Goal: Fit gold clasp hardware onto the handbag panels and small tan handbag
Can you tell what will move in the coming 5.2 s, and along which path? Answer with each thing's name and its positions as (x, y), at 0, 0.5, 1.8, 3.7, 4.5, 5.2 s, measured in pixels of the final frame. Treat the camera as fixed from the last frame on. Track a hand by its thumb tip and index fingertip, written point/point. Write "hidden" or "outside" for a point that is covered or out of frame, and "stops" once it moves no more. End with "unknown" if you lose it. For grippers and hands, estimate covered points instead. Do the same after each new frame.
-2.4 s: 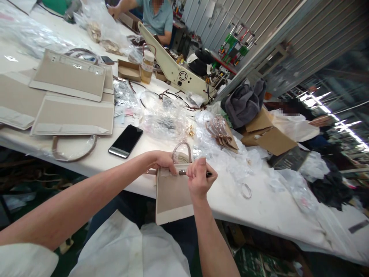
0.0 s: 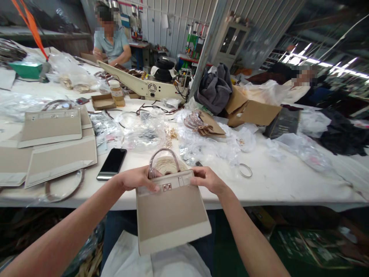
beige handbag panel with handle: (171, 209) (172, 209) (160, 197) (159, 191) (160, 197) (160, 196)
left hand: (161, 194)/(165, 191) (157, 187)/(160, 185) (145, 176)/(144, 170) (146, 174)/(143, 171) (142, 178)/(144, 173) (141, 178)/(144, 172)
right hand: (190, 182)/(184, 178) (187, 175)/(184, 175) (179, 172)/(175, 163) (223, 159)/(220, 155) (200, 151)/(195, 151) (194, 153)/(196, 156)

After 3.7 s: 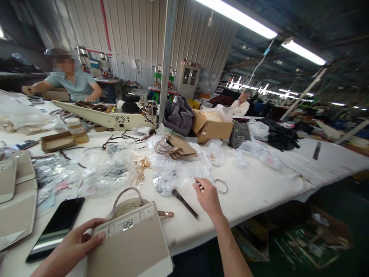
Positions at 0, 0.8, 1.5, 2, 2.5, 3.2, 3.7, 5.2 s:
beige handbag panel with handle: (128, 248) (129, 258) (128, 258) (130, 256) (130, 255) (128, 255) (130, 259) (119, 265)
left hand: (108, 229)/(108, 224) (102, 237)/(108, 226) (102, 237)/(109, 225) (100, 241)/(108, 226) (101, 240)/(108, 225) (100, 241)/(108, 225) (101, 241)/(109, 225) (92, 243)/(96, 239)
right hand: (196, 184)/(194, 180) (174, 179)/(169, 179) (169, 182)/(172, 185) (122, 176)/(114, 179) (126, 182)/(118, 181) (118, 176)/(119, 174) (112, 179)/(117, 177) (107, 235)/(97, 236)

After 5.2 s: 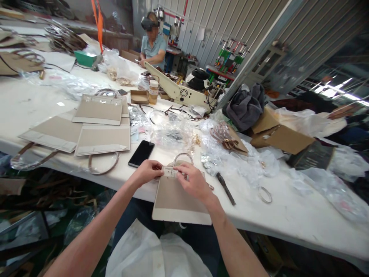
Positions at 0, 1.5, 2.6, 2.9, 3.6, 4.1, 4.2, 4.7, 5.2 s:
beige handbag panel with handle: (182, 195) (175, 194) (175, 194) (175, 194) (175, 194) (175, 194) (174, 193) (175, 192) (177, 192)
small metal clasp plate: (175, 170) (164, 171) stops
right hand: (179, 173)/(173, 170) (166, 174)/(164, 175) (166, 170)/(161, 169) (167, 169)/(163, 169) (167, 174)/(162, 169) (167, 175)/(163, 169) (167, 175)/(163, 169) (166, 174)/(162, 169) (195, 179)/(185, 182)

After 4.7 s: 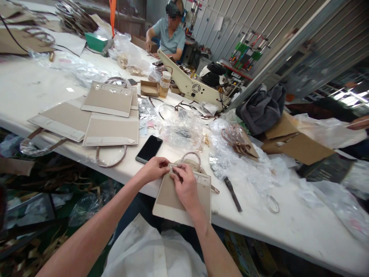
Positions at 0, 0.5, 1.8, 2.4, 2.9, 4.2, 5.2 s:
beige handbag panel with handle: (182, 194) (184, 194) (193, 198) (191, 197) (190, 197) (189, 197) (186, 195)
small metal clasp plate: (172, 170) (174, 171) (181, 174) (178, 172) (176, 173) (176, 172) (174, 170)
left hand: (170, 170)/(169, 171) (173, 171)/(170, 170) (174, 163)/(170, 157) (200, 181)/(209, 176) (201, 180)/(209, 174) stops
right hand: (174, 174)/(170, 169) (204, 182)/(194, 185) (207, 177)/(205, 182) (219, 186)/(214, 180) (210, 184)/(208, 181) (211, 180)/(207, 178) (229, 181)/(231, 180)

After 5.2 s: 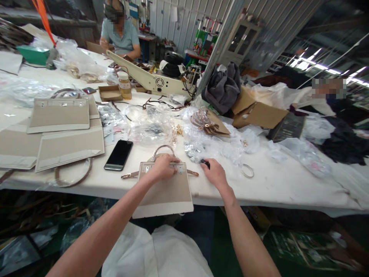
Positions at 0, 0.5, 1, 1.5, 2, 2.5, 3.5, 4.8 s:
dark metal hand tool: (210, 168) (225, 175) (185, 164) (173, 162) (182, 163) (174, 159) (171, 156) hidden
right hand: (203, 164)/(205, 163) (220, 157)/(222, 170) (188, 148)/(190, 165) (182, 150)/(184, 167) (192, 145)/(194, 163) (179, 132)/(186, 147) (176, 131)/(184, 148) unknown

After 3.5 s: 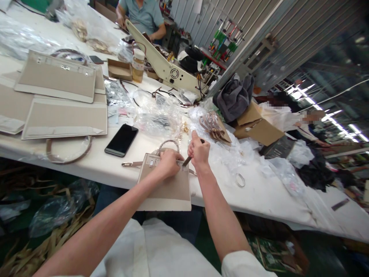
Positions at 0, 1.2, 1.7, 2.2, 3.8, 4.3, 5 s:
beige handbag panel with handle: (165, 182) hidden hidden (175, 183) (158, 187) stops
dark metal hand tool: (193, 154) hidden hidden (205, 160) (157, 157) (158, 154) (156, 161)

